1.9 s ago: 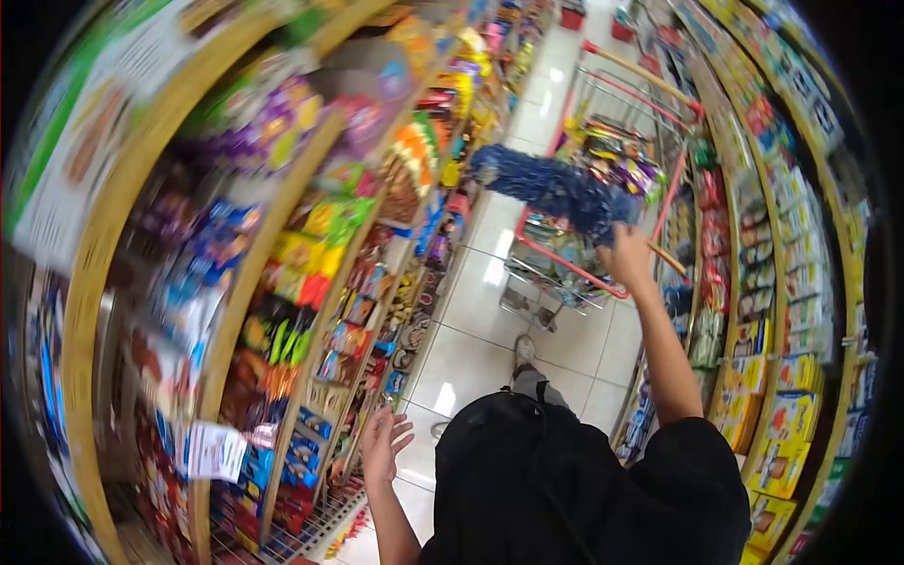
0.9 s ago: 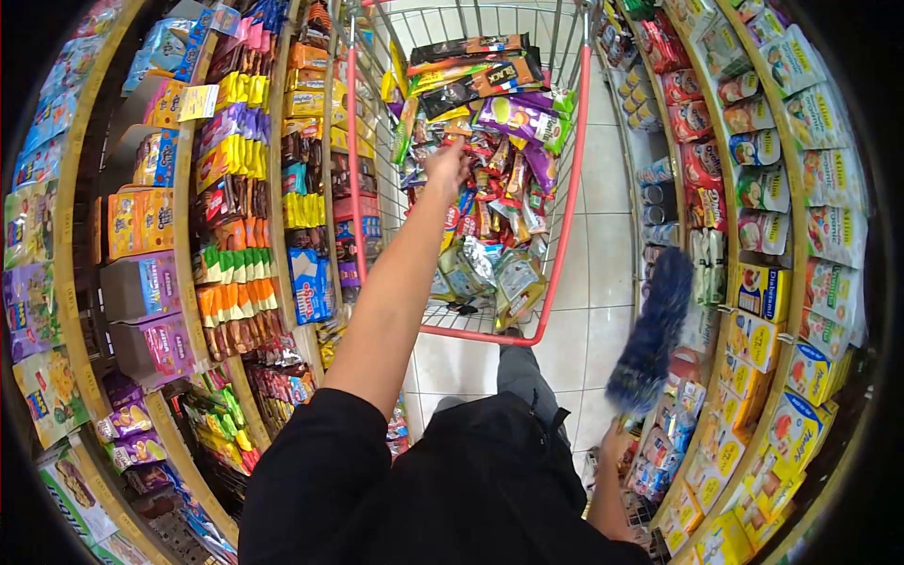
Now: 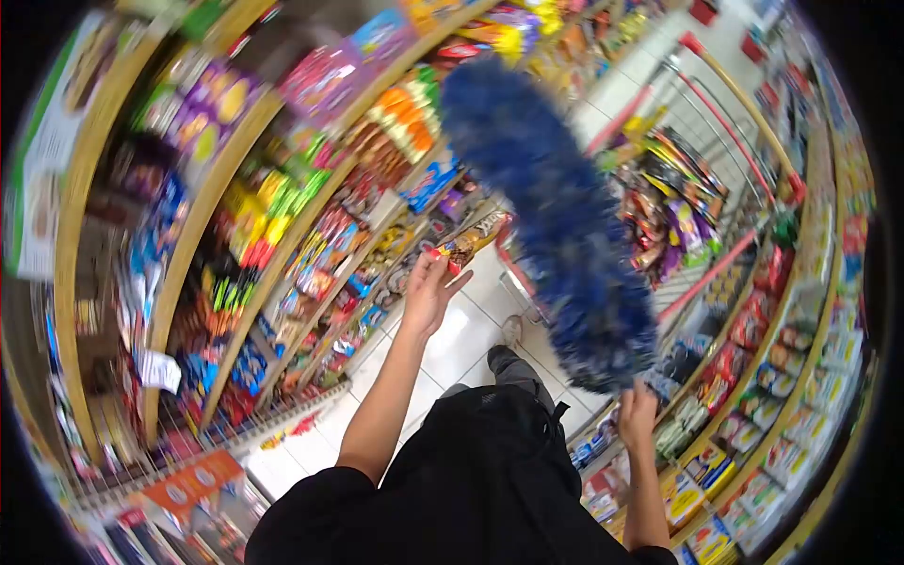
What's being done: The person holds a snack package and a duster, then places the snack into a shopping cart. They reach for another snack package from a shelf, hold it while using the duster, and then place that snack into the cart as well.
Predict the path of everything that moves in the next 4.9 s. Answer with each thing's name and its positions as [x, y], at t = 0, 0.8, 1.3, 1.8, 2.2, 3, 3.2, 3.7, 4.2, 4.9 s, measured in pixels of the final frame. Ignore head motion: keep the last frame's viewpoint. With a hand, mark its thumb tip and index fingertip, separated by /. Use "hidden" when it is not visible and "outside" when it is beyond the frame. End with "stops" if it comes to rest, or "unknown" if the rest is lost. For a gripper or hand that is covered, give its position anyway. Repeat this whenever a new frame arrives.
blue fluffy duster: [565, 240] [352, 417] [352, 418] [319, 473] [334, 466] [347, 460] [349, 436] [353, 430] [361, 413] [494, 287]
red and gold Maxx snack bar: [470, 242] [324, 478] [313, 497] hidden hidden [345, 468] [351, 468] [344, 458] [357, 453] [379, 428]
left hand: [440, 259]/[441, 263] [330, 487]/[327, 486] [301, 516]/[299, 510] [295, 492]/[289, 486] [311, 492]/[304, 487] [327, 484]/[332, 468] [337, 494]/[340, 482] [339, 475]/[337, 464] [346, 459]/[355, 453] [370, 443]/[378, 438]
right hand: [628, 388]/[627, 390] [421, 458]/[442, 447] [413, 461]/[439, 446] [381, 500]/[394, 488] [396, 489]/[408, 474] [400, 482]/[416, 467] [409, 471]/[426, 458] [424, 471]/[442, 456] [431, 460]/[449, 444] [560, 391]/[573, 389]

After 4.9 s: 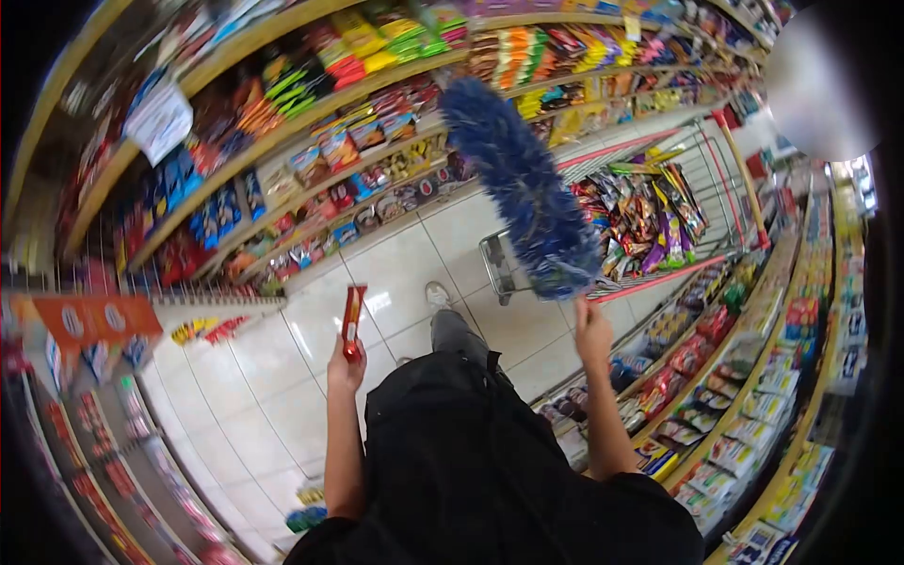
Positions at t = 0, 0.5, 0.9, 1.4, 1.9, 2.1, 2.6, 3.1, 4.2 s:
blue fluffy duster: [533, 205] [594, 156] [594, 156] [594, 156] [594, 156] [594, 156] [594, 156] [626, 192] [492, 427]
red and gold Maxx snack bar: [352, 321] [358, 210] [203, 171] [76, 166] [77, 167] [77, 167] hidden hidden hidden
left hand: [337, 334]/[348, 331] [349, 232]/[365, 229] [250, 202]/[208, 202] [173, 300]/[162, 293] [172, 294]/[164, 283] [191, 284]/[189, 276] [291, 258]/[298, 281] [476, 219]/[469, 219] [639, 217]/[632, 194]
right hand: [580, 302]/[583, 311] [580, 175]/[585, 175] [207, 210]/[213, 175] [79, 155]/[82, 143] [75, 166]/[72, 145] [149, 169]/[141, 154] [610, 249]/[632, 244] [650, 269]/[661, 268] [431, 443]/[411, 458]

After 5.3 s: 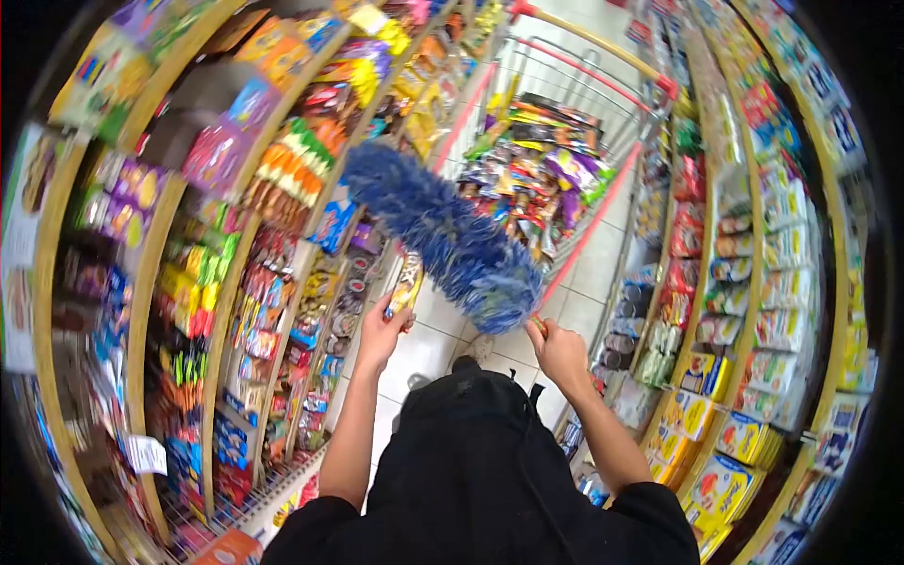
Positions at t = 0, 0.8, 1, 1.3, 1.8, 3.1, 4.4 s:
blue fluffy duster: [455, 247] [334, 437] [333, 479] [324, 491] [327, 453] [346, 459] [367, 417]
red and gold Maxx snack bar: [405, 282] [334, 492] [346, 524] [350, 541] [341, 539] [340, 524] [340, 461]
left hand: [408, 312]/[404, 295] [336, 498]/[338, 496] [347, 524]/[348, 527] [352, 541]/[354, 543] [355, 546]/[357, 545] [348, 528]/[336, 528] [341, 471]/[342, 468]
right hand: [529, 327]/[544, 336] [404, 450]/[421, 434] [395, 478]/[408, 461] [378, 495]/[390, 477] [382, 471]/[399, 454] [405, 487]/[424, 467] [454, 465]/[471, 452]

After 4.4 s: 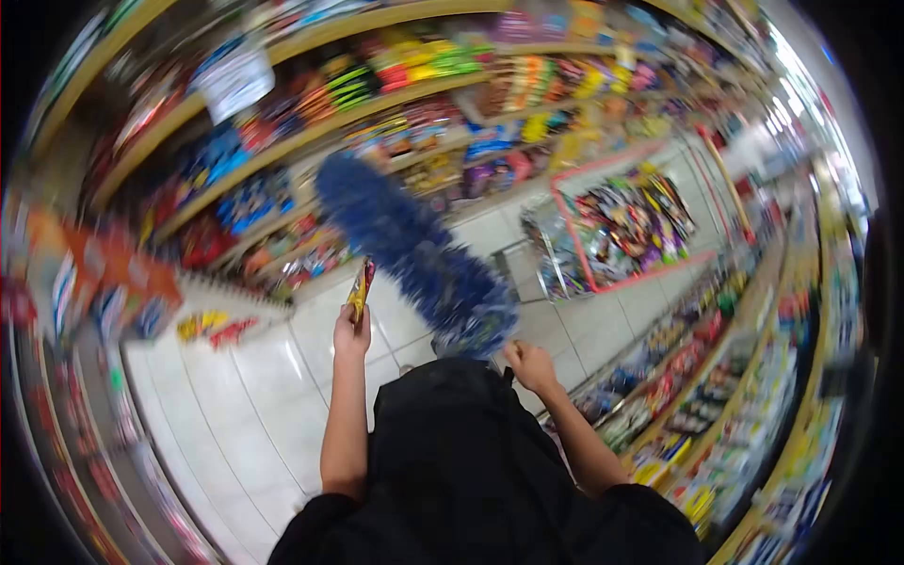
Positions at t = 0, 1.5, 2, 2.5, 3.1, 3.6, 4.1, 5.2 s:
blue fluffy duster: [428, 268] hidden [615, 199] [615, 199] [654, 379] [514, 422] [705, 219] [402, 260]
red and gold Maxx snack bar: [360, 290] [132, 80] hidden hidden hidden hidden hidden hidden
red and gold Maxx snack bar: hidden hidden hidden hidden hidden [636, 233] [555, 166] [326, 263]
left hand: [351, 300]/[354, 298] [112, 145]/[93, 142] [155, 129]/[144, 121] [461, 185]/[462, 171] [634, 227]/[629, 223] [630, 236]/[626, 236] [536, 161]/[538, 163] [313, 281]/[316, 279]
right hand: [503, 345]/[513, 350] [145, 72]/[148, 56] [268, 60]/[269, 53] [632, 267]/[652, 265] [592, 396]/[585, 402] [461, 428]/[444, 438] [673, 299]/[666, 311] [459, 307]/[468, 304]

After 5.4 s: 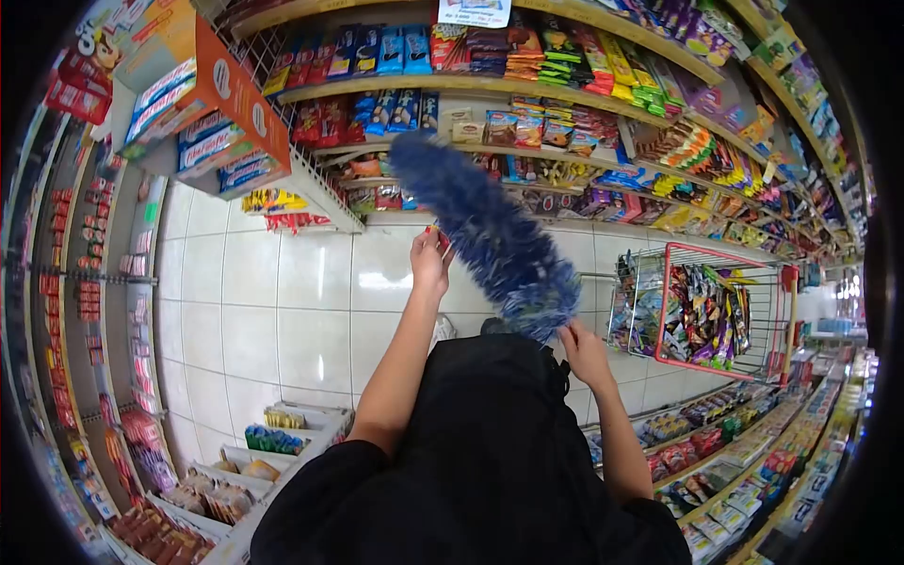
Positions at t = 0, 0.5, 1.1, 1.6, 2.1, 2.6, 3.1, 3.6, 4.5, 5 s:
blue fluffy duster: [497, 247] [533, 254] [536, 266] [527, 248] [538, 249] [567, 250] [576, 242] [577, 205] [578, 262] [589, 268]
red and gold Maxx snack bar: [438, 236] [474, 225] [500, 254] [489, 245] [505, 236] [521, 224] [519, 202] [532, 214] [546, 215] [547, 212]
left hand: [433, 230]/[433, 230] [456, 233]/[458, 230] [494, 250]/[494, 247] [481, 245]/[481, 245] [495, 240]/[494, 237] [494, 239]/[497, 234] [478, 219]/[482, 217] [519, 224]/[529, 217] [544, 223]/[547, 219] [526, 206]/[526, 202]
right hand: [563, 327]/[568, 327] [583, 324]/[587, 324] [612, 333]/[608, 340] [593, 328]/[588, 337] [603, 330]/[599, 335] [610, 323]/[607, 322] [617, 334]/[612, 335] [614, 313]/[615, 313] [625, 334]/[623, 334] [625, 340]/[622, 342]

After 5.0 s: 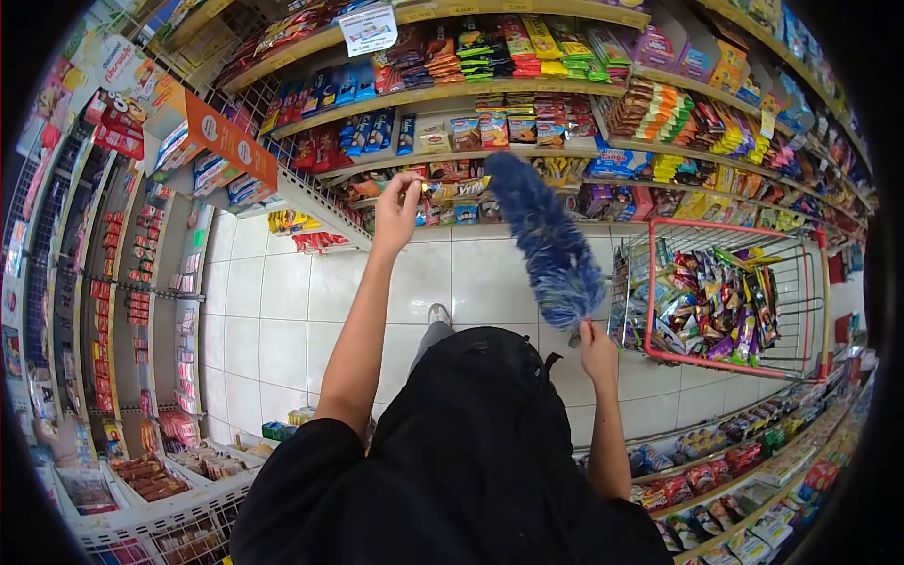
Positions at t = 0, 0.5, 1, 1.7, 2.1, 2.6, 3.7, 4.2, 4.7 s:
blue fluffy duster: [551, 251] [462, 209] [472, 206] [495, 180] [538, 199] [508, 190] [521, 203] [656, 221] [700, 241]
red and gold Maxx snack bar: [444, 186] [433, 193] [443, 188] [440, 206] [445, 193] [446, 191] [488, 239] [413, 184] outside
left hand: [417, 184]/[422, 181] [415, 185]/[431, 177] [438, 200]/[449, 192] [409, 210]/[421, 207] [396, 197]/[408, 191] [429, 179]/[429, 182] [480, 226]/[491, 229] [419, 206]/[422, 187] [268, 15]/outside
right hand: [585, 323]/[588, 327] [543, 304]/[547, 304] [540, 306]/[542, 309] [555, 312]/[552, 317] [569, 297]/[569, 301] [549, 296]/[546, 301] [564, 310]/[566, 313] [640, 330]/[636, 332] [665, 307]/[672, 321]

